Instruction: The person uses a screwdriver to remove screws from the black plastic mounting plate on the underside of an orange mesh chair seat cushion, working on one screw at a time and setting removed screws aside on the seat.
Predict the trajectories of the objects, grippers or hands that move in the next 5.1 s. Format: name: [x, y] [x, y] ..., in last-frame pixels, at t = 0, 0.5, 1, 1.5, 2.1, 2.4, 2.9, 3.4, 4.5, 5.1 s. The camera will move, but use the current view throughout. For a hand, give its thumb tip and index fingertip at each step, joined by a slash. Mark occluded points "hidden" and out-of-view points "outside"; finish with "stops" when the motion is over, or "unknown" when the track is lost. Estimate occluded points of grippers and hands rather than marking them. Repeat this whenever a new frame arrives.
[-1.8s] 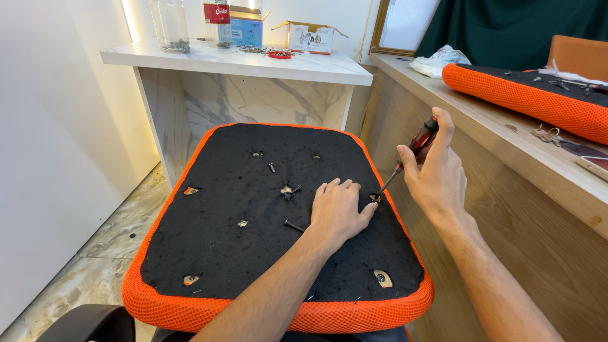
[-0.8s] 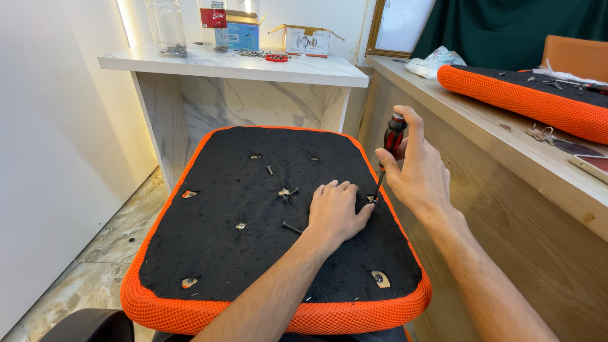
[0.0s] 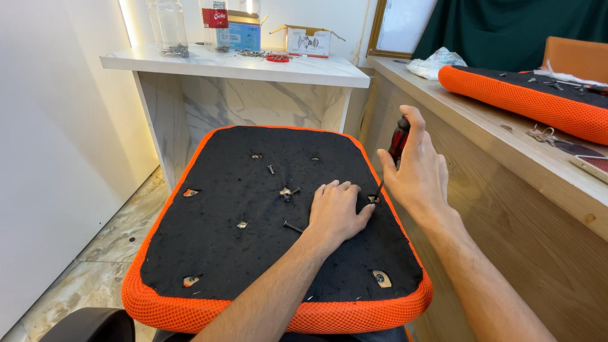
red and black screwdriver: [394, 152] [381, 147] [390, 152] [393, 146] [400, 152] [395, 150] [394, 146] [394, 147] [399, 146] [394, 143]
right hand: [381, 150]/[406, 102] [373, 147]/[387, 105] [379, 152]/[399, 109] [387, 149]/[406, 102] [391, 148]/[417, 107] [384, 149]/[409, 106] [384, 147]/[401, 99] [384, 149]/[407, 104] [388, 144]/[416, 107] [386, 148]/[408, 104]

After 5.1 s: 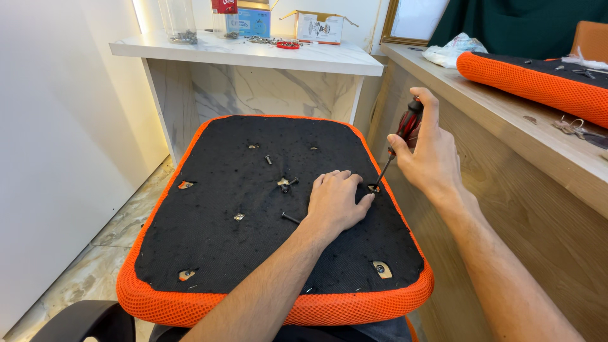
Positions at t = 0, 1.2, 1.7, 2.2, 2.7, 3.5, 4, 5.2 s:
red and black screwdriver: [402, 135] [404, 140] [392, 134] [395, 135] [388, 132] [386, 152] [384, 154] [392, 128]
smartphone: [604, 157] [604, 157] [604, 157] [604, 157] [604, 157] outside hidden hidden
left hand: [370, 199]/[358, 183] [371, 199]/[359, 183] [371, 198]/[359, 184] [383, 205]/[377, 170] [396, 193]/[397, 163] [382, 193]/[396, 174] [381, 194]/[395, 179] [387, 202]/[387, 176]
right hand: [393, 140]/[418, 92] [388, 142]/[420, 96] [382, 137]/[398, 87] [385, 142]/[414, 95] [384, 139]/[401, 96] outside outside [382, 105]/[391, 96]

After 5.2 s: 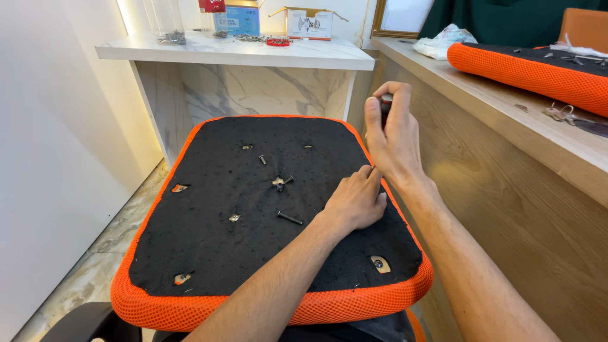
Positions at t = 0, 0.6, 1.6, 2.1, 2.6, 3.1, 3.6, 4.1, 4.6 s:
red and black screwdriver: [384, 123] [391, 129] [407, 135] [398, 132] stops
left hand: [382, 197]/[381, 171] [385, 202]/[375, 189] [381, 201]/[370, 189] [381, 201]/[370, 189] [384, 202]/[374, 188] [382, 202]/[371, 190] [376, 198]/[364, 186] [376, 199]/[351, 174] [376, 200]/[352, 176]
right hand: [372, 101]/[381, 92] [389, 121]/[395, 80] [400, 128]/[430, 90] [390, 134]/[411, 88] [389, 132]/[416, 85] [389, 135]/[411, 86] [387, 136]/[415, 87] [384, 131]/[412, 85] [395, 136]/[413, 84]

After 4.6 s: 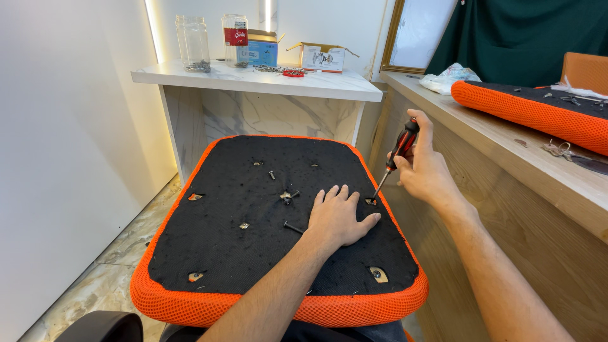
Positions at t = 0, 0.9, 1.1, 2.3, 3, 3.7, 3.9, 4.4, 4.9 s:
left hand: [376, 218]/[354, 194] [376, 218]/[354, 194] [375, 218]/[354, 195] [375, 217]/[354, 194] [380, 219]/[370, 200] stops
right hand: [395, 159]/[412, 112] [393, 159]/[422, 119] [391, 158]/[415, 115] [396, 157]/[422, 116] [383, 149]/[394, 116] [395, 162]/[418, 112] [396, 156]/[421, 116] [386, 157]/[407, 110] [392, 160]/[424, 119]

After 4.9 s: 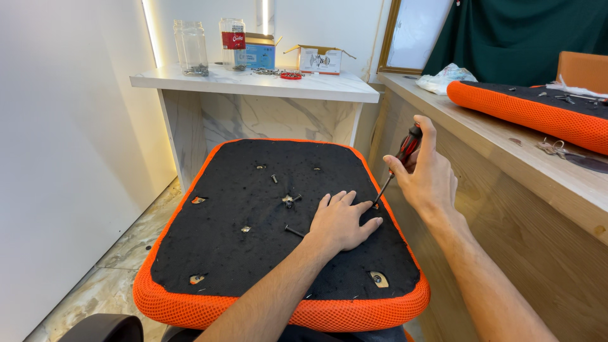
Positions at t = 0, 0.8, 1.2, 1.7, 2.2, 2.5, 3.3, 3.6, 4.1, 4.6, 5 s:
right hand: [390, 161]/[421, 121] [393, 157]/[421, 118] [381, 155]/[403, 114] [391, 159]/[411, 115] [400, 157]/[433, 121] [399, 158]/[433, 120] [386, 165]/[405, 115] [380, 160]/[399, 110] [386, 159]/[410, 118] [385, 155]/[411, 113] [391, 159]/[420, 115]

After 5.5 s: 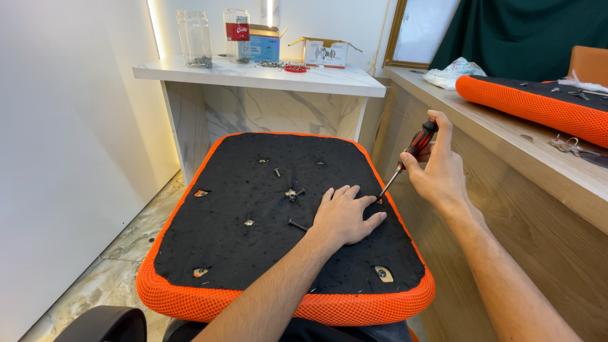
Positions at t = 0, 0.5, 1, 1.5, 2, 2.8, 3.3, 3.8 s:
red and black screwdriver: [412, 152] [404, 152] [398, 148] [403, 151] [417, 156] [411, 151] stops
right hand: [403, 156]/[432, 110] [393, 152]/[424, 112] [388, 155]/[411, 108] [393, 154]/[422, 110] [406, 154]/[442, 110] [400, 152]/[431, 105] [398, 155]/[428, 116] [401, 152]/[432, 112]

